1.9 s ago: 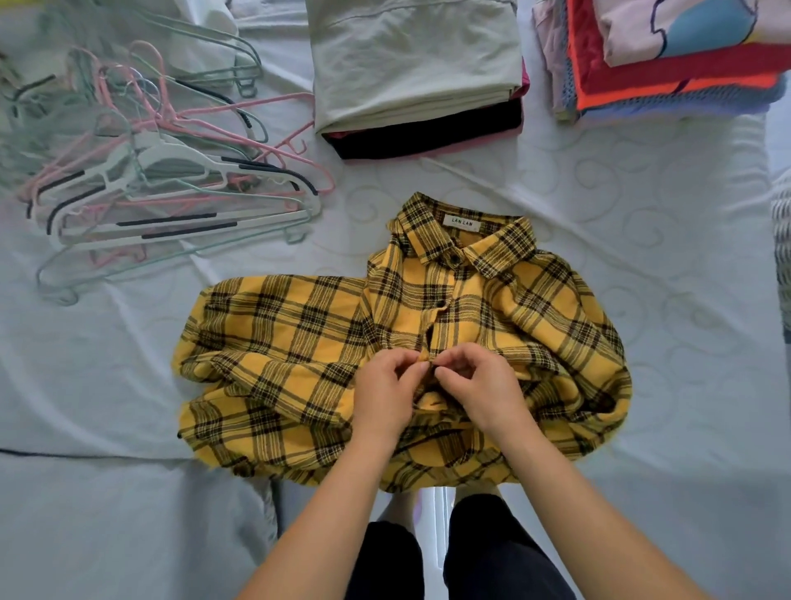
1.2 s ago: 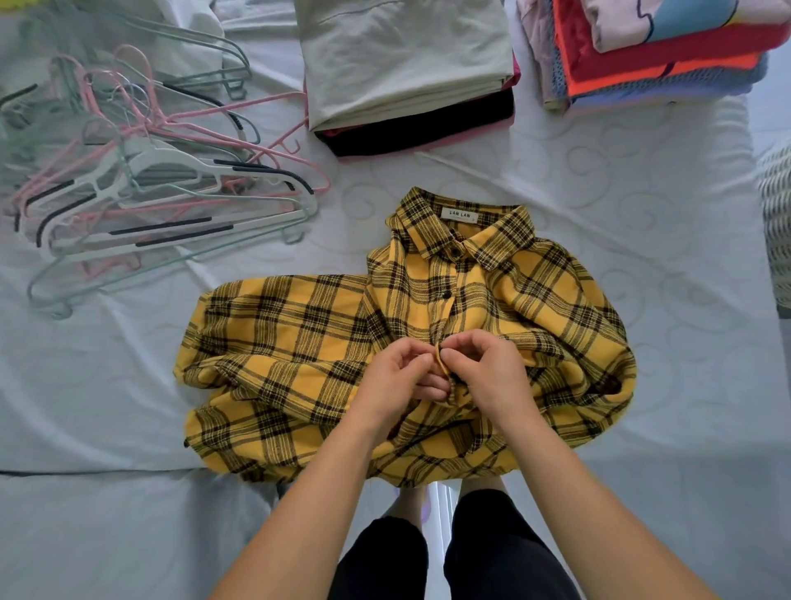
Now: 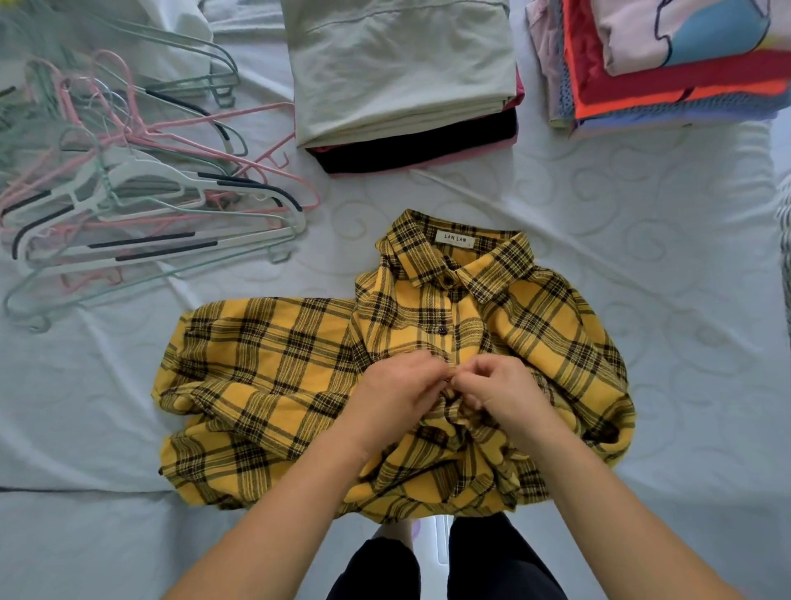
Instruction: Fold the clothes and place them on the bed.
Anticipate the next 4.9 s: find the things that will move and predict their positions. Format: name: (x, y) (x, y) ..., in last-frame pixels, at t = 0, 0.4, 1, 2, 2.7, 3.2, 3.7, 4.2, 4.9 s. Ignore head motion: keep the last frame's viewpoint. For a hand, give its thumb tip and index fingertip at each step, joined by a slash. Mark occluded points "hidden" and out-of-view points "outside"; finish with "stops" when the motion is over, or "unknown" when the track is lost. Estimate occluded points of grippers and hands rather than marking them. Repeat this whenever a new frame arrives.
yellow plaid shirt: (408, 377) (416, 366) (419, 369) (431, 336) (418, 355) stops
left hand: (444, 374)/(445, 377) (460, 339)/(462, 340) (374, 286)/(367, 278) (463, 359)/(435, 332) (423, 390)/(412, 370) (421, 385)/(423, 385) (421, 394)/(422, 387) (425, 387)/(429, 388) (434, 381)/(435, 382)
right hand: (449, 378)/(449, 384) (459, 341)/(460, 346) (570, 318)/(578, 310) (482, 368)/(504, 352) (478, 388)/(475, 373) (448, 383)/(451, 385) (427, 393)/(426, 390) (427, 381)/(433, 377) (433, 384)/(445, 373)

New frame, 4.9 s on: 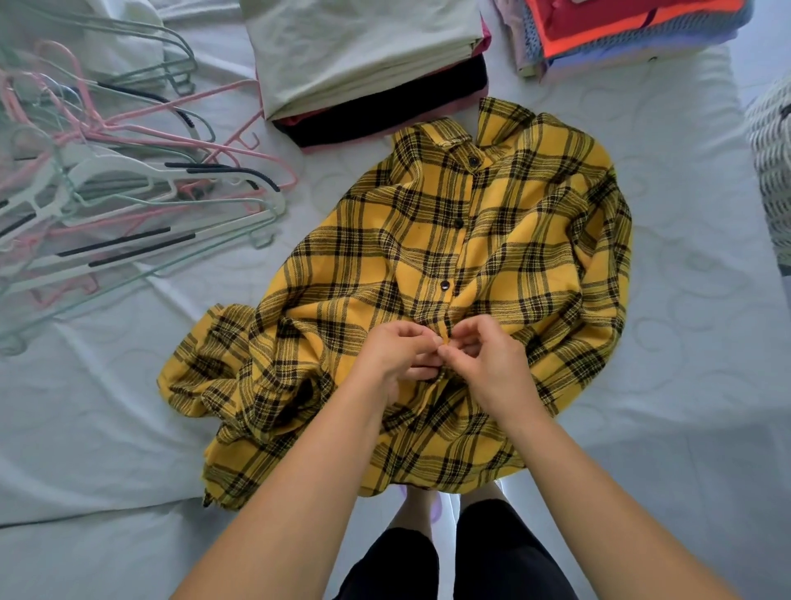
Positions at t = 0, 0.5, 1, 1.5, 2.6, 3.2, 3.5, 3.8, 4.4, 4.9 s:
left hand: (439, 338)/(440, 339) (437, 326)/(443, 323) (422, 429)/(412, 399) (392, 391)/(400, 388) (425, 402)/(424, 406) (428, 401)/(430, 408) (433, 396)/(435, 406) (435, 387)/(434, 399) (327, 377)/(287, 327) (325, 187)/(278, 157)
right hand: (438, 340)/(449, 328) (449, 329)/(447, 330) (485, 410)/(496, 384) (463, 397)/(467, 388) (424, 403)/(423, 398) (424, 402)/(430, 394) (429, 397)/(431, 395) (428, 394)/(432, 390) (467, 403)/(482, 380) (534, 222)/(539, 223)

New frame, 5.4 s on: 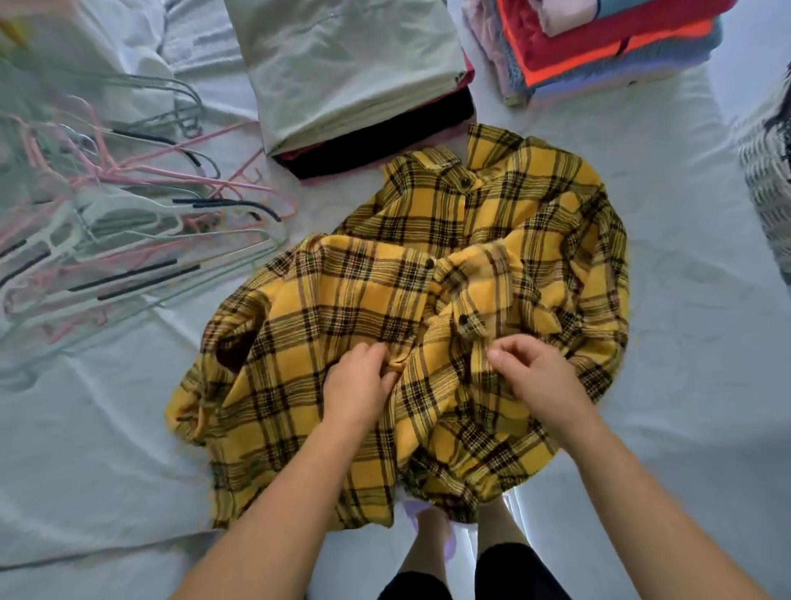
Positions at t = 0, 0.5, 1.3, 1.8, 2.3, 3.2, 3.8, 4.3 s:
yellow plaid shirt: (418, 328) (415, 327) (411, 340) (412, 339) (417, 338) (450, 287) (477, 269) hidden
left hand: (396, 363)/(387, 348) (408, 373)/(403, 337) (411, 382)/(415, 376) (419, 387)/(418, 389) (426, 387)/(427, 388) (376, 204)/(375, 205) (341, 190)/(346, 176) unknown
right hand: (489, 347)/(482, 352) (447, 365)/(451, 355) (419, 372)/(418, 374) (409, 393)/(418, 380) (429, 381)/(434, 381) (578, 170)/(590, 158) (709, 157)/(642, 188) unknown

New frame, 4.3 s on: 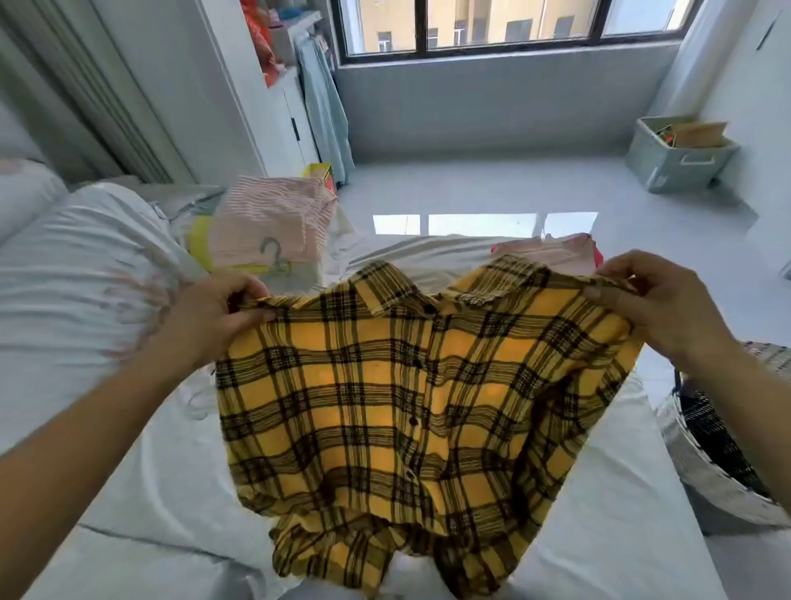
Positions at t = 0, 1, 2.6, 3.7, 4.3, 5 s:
yellow plaid shirt: (414, 414) outside (101, 191) (290, 417) (270, 393) (295, 396)
right hand: (574, 294)/(590, 283) (786, 277)/outside (253, 67)/(291, 105) (321, 449)/(317, 447) (276, 419)/(281, 409) (321, 379)/(344, 384)

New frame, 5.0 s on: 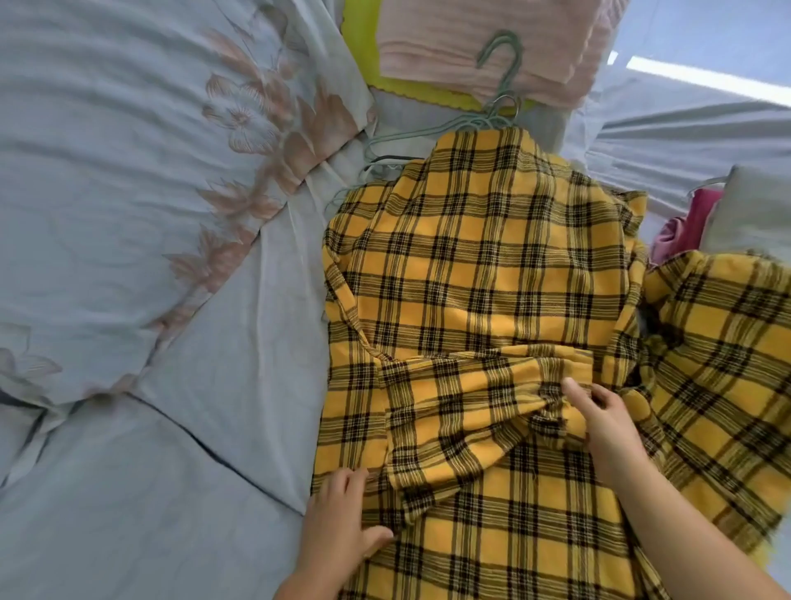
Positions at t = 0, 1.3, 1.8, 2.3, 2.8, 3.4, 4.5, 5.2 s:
yellow plaid shirt: (501, 377) hidden hidden hidden (520, 352) (549, 355) (577, 335) (468, 355)

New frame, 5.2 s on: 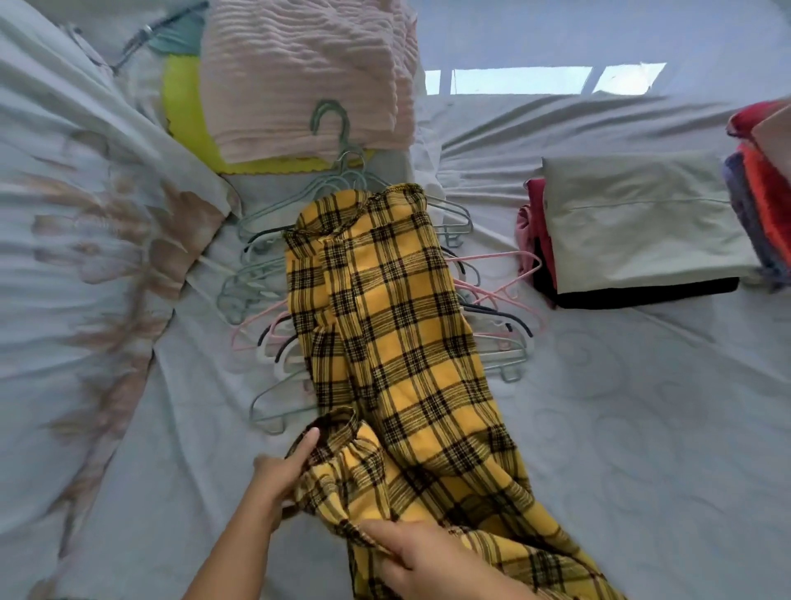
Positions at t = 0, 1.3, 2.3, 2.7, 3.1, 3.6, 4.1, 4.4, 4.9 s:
yellow plaid shirt: (402, 396) (432, 514) (396, 366) (387, 341) (366, 392) (417, 458) (430, 491) (445, 511) (453, 509)
left hand: (334, 430)/(297, 456) (247, 297)/(238, 297) (307, 278)/(279, 282) (301, 248)/(305, 245) (314, 371)/(323, 358) (392, 461)/(401, 416) (402, 455)/(377, 416) outside (295, 519)/(351, 500)
right hand: (372, 546)/(331, 507) outside (415, 255)/(445, 239) (414, 216)/(416, 218) (438, 335)/(428, 315) (475, 443)/(447, 409) (446, 430)/(456, 385) (530, 583)/(550, 571) (522, 455)/(492, 463)

